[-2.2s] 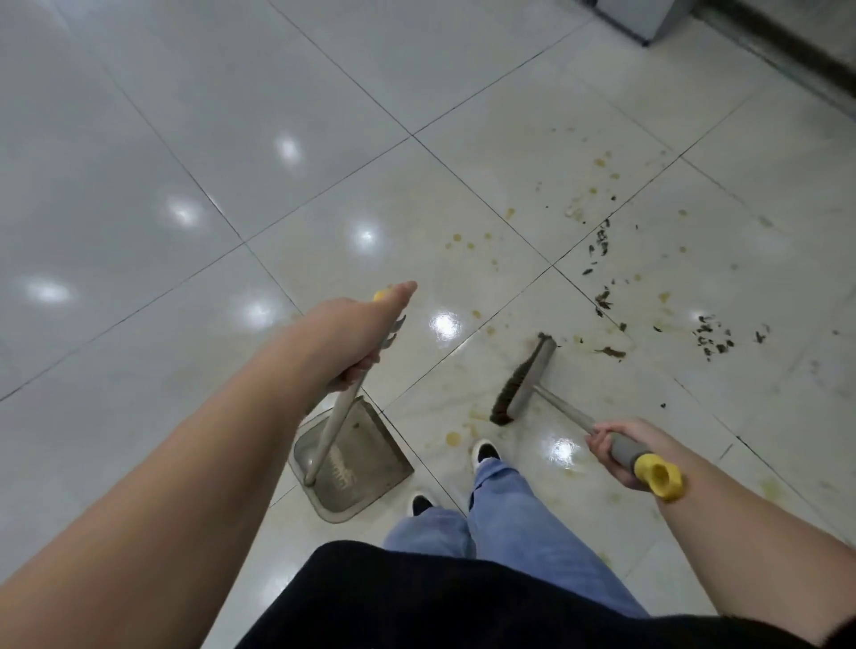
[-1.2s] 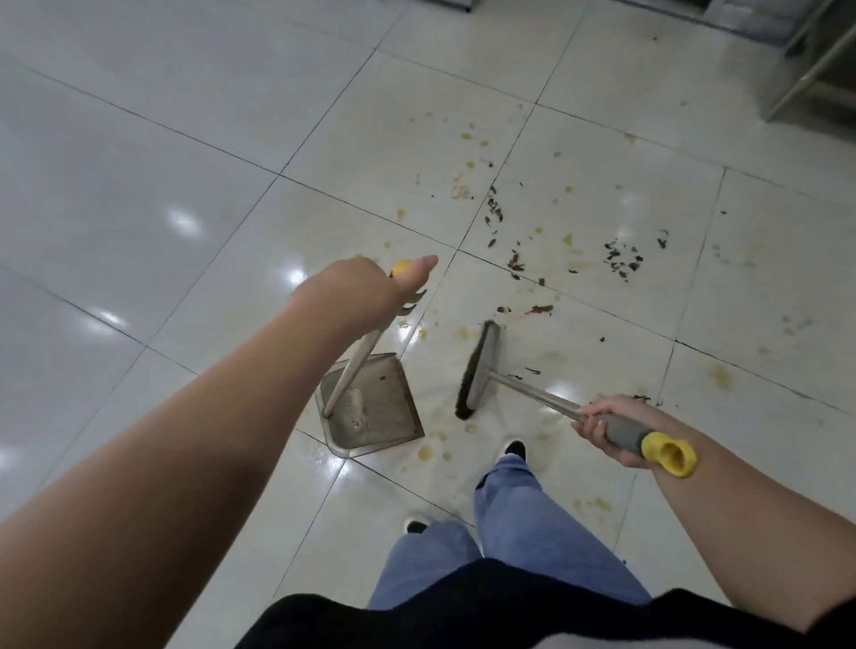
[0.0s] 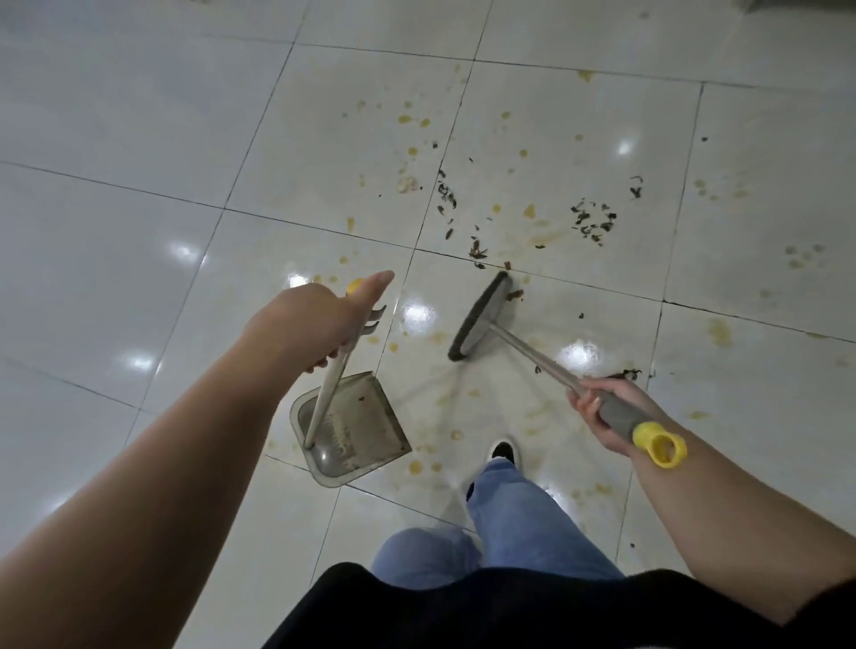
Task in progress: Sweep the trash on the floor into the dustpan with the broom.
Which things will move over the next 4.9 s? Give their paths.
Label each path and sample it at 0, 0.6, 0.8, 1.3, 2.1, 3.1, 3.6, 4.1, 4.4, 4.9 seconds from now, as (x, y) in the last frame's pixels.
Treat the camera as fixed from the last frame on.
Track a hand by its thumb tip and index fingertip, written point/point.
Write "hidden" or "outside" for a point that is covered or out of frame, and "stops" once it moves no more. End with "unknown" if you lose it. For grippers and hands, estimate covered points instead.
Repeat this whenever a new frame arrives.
gray broom with yellow handle end: (535, 356) (650, 446) (663, 446) (665, 400) (649, 403) (692, 368) (735, 430) (786, 391) (695, 437) (565, 353)
gray long-handled dustpan with yellow tip: (348, 422) (439, 388) (461, 385) (480, 372) (518, 379) (539, 388) (552, 378) (532, 396) (493, 384) (328, 356)
left hand: (391, 273)/(343, 351) (543, 240)/(453, 311) (610, 239)/(511, 305) (632, 217)/(533, 288) (673, 236)/(586, 307) (677, 245)/(572, 302) (708, 243)/(604, 296) (700, 255)/(610, 312) (633, 240)/(544, 298) (351, 188)/(295, 258)
right hand: (574, 380)/(568, 383) (706, 503)/(692, 513) (710, 504)/(712, 507) (704, 427)/(697, 428) (681, 428)/(673, 423) (689, 408)/(702, 415) (749, 465)/(746, 475) (776, 465)/(785, 455) (694, 509)/(691, 501) (563, 432)/(565, 411)

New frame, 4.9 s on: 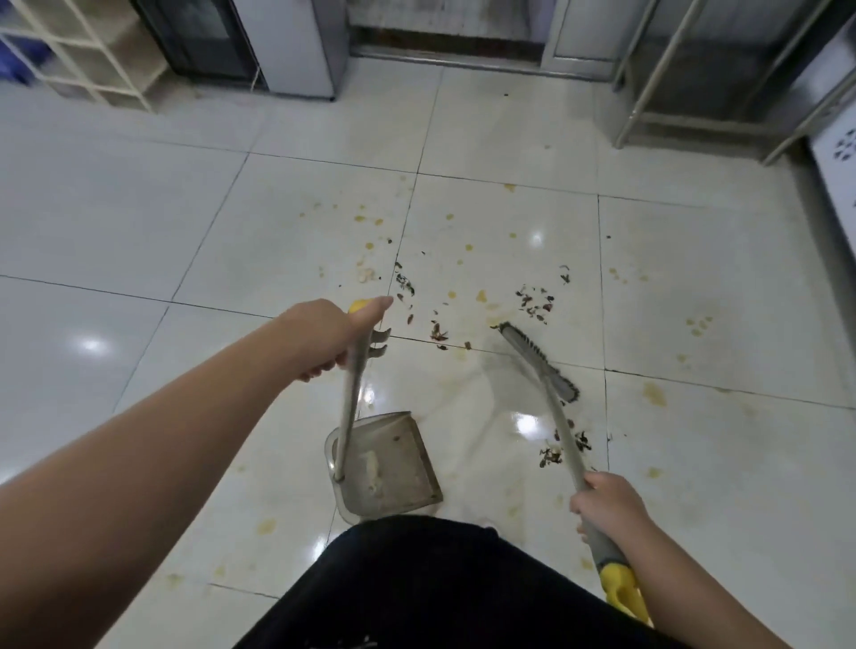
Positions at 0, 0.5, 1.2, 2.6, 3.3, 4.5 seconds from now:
gray broom with yellow handle end: (563, 428) (379, 303) (316, 202) (368, 157) (366, 172) (476, 260)
gray long-handled dustpan with yellow tip: (377, 458) (222, 348) (190, 138) (229, 102) (200, 162) (344, 166)
left hand: (392, 301)/(341, 365) (188, 170)/(144, 236) (218, 68)/(183, 116) (285, 52)/(246, 93) (260, 103)/(224, 115) (370, 96)/(334, 94)
right hand: (578, 504)/(572, 484) (398, 352)/(397, 346) (338, 203)/(334, 206) (397, 161)/(388, 167) (386, 184)/(380, 188) (492, 286)/(484, 289)

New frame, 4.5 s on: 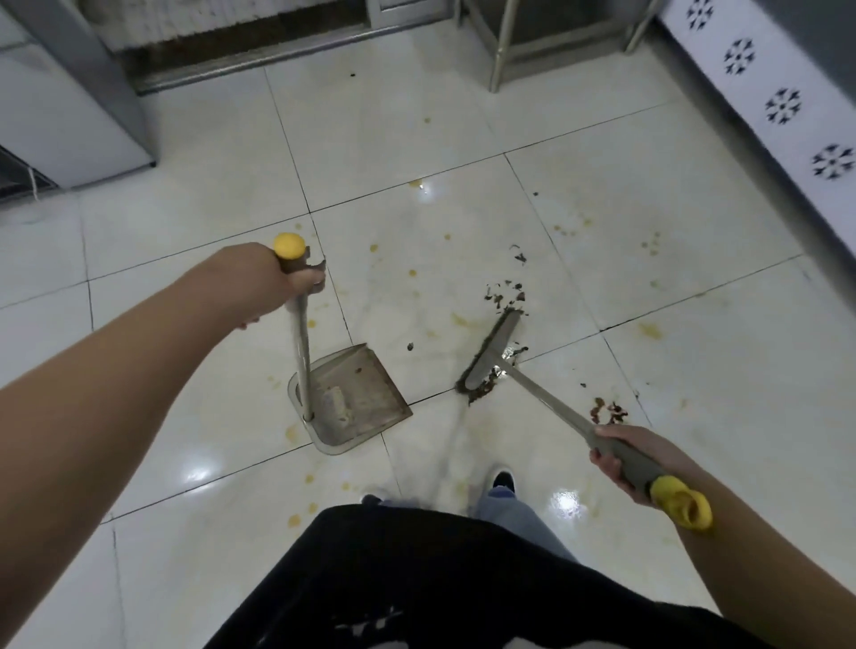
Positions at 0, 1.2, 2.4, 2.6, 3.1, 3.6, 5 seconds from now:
gray broom with yellow handle end: (548, 399) (488, 360) (544, 396) (510, 399) (646, 430) (666, 453) (590, 366)
gray long-handled dustpan with yellow tip: (344, 391) (347, 385) (385, 379) (408, 372) (471, 363) (523, 365) (494, 308)
left hand: (321, 273)/(273, 301) (357, 256)/(306, 283) (409, 267)/(352, 286) (449, 273)/(391, 288) (546, 278)/(487, 278) (608, 298)/(547, 291) (570, 257)/(516, 255)
right hand: (589, 427)/(593, 445) (521, 398)/(524, 408) (580, 452)/(586, 462) (539, 433)/(539, 444) (696, 468)/(692, 487) (683, 512)/(685, 521) (614, 376)/(619, 383)

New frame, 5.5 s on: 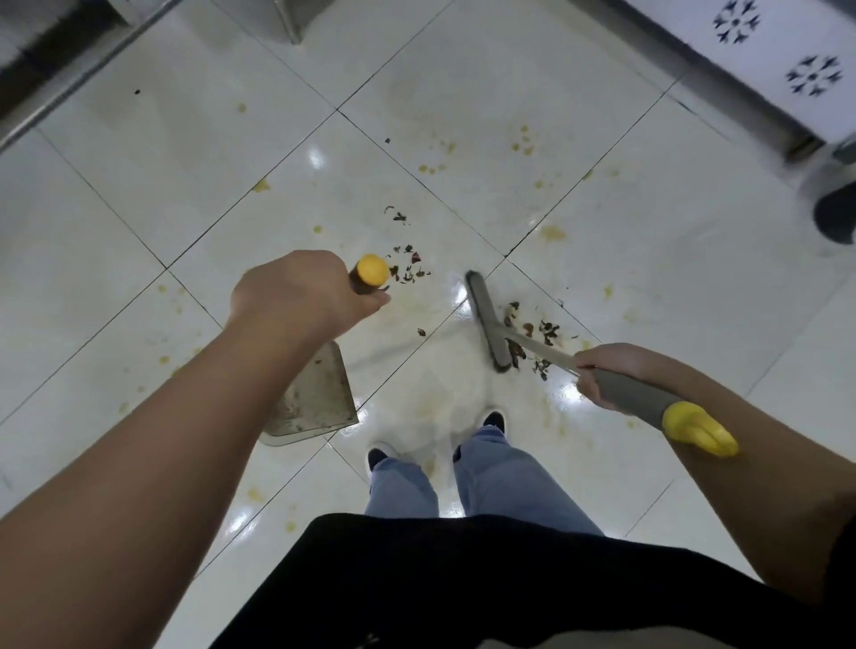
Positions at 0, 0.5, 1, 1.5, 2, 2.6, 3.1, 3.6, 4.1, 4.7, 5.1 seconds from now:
gray broom with yellow handle end: (544, 351) (450, 350) (508, 346) (345, 327) (275, 215) (366, 181) (386, 216) (355, 207) (457, 252) (324, 229) (379, 250)
gray long-handled dustpan with yellow tip: (314, 395) (293, 386) (258, 393) (125, 447) (92, 280) (157, 100) (135, 113) (150, 106) (175, 119) (125, 124) (108, 123)
dark food scraps: (532, 341) (524, 347) (524, 347) (524, 347) (524, 347) (524, 347) (474, 276) (410, 204) (515, 299) (545, 333) (545, 333)
left hand: (387, 286)/(329, 310) (351, 293)/(284, 314) (316, 290)/(257, 313) (87, 325)/(24, 354) (33, 147)/outside (183, 18)/(156, 44) (201, 5)/(168, 29) (218, 1)/(178, 20) (258, 12)/(204, 26) (195, 28)/(159, 39) (174, 20)/(144, 34)
right hand: (573, 357)/(581, 363) (467, 357)/(474, 364) (532, 351)/(536, 358) (379, 338)/(379, 355) (303, 217)/(300, 218) (397, 185)/(390, 189) (409, 235)/(397, 238) (375, 218)/(366, 221) (475, 275)/(465, 276) (349, 239)/(334, 243) (391, 265)/(380, 269)

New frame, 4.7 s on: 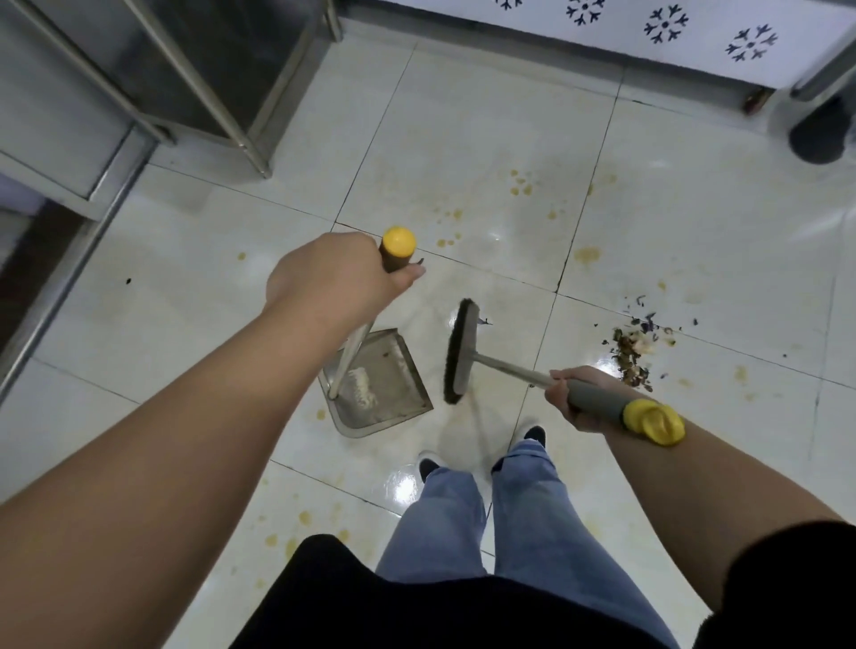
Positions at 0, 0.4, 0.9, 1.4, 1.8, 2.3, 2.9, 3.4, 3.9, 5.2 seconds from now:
gray broom with yellow handle end: (518, 371) (589, 370) (500, 353) (525, 355) (577, 346) (518, 334) (537, 370) (583, 439) (703, 395) (671, 481)
gray long-handled dustpan with yellow tip: (374, 377) (349, 382) (363, 369) (386, 350) (389, 355) (408, 334) (398, 352) (446, 373) (552, 375) (581, 393)
left hand: (423, 257)/(372, 278) (395, 258)/(348, 278) (414, 248)/(364, 275) (431, 230)/(380, 254) (436, 231)/(386, 256) (447, 226)/(393, 252) (438, 226)/(382, 252) (500, 261)/(437, 281) (622, 272)/(555, 288) (658, 303)/(591, 312)
right hand: (546, 370)/(546, 383) (608, 380)/(611, 391) (518, 378)/(516, 381) (541, 382)/(546, 379) (593, 376)/(598, 383) (538, 370)/(531, 371) (568, 423)/(561, 403) (612, 472)/(604, 485) (740, 442)/(731, 431) (723, 543)/(700, 532)

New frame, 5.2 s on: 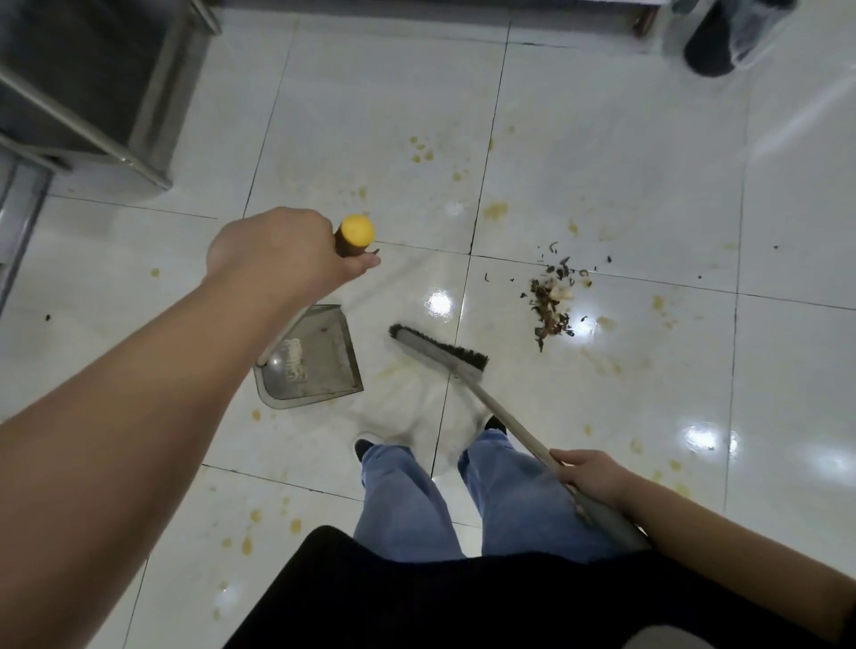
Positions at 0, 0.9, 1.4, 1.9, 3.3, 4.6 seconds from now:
gray broom with yellow handle end: (508, 422) (499, 434) (437, 389) (371, 456) (254, 231) (284, 170)
gray long-handled dustpan with yellow tip: (310, 352) (300, 368) (218, 430) (174, 451) (96, 289) (3, 148)
left hand: (378, 248)/(310, 269) (366, 251)/(298, 273) (280, 326)/(209, 333) (252, 357)/(184, 366) (4, 182)/outside outside
right hand: (553, 472)/(535, 465) (541, 487)/(529, 485) (448, 416)/(447, 430) (376, 486)/(371, 492) (286, 249)/(285, 251) (301, 176)/(296, 179)

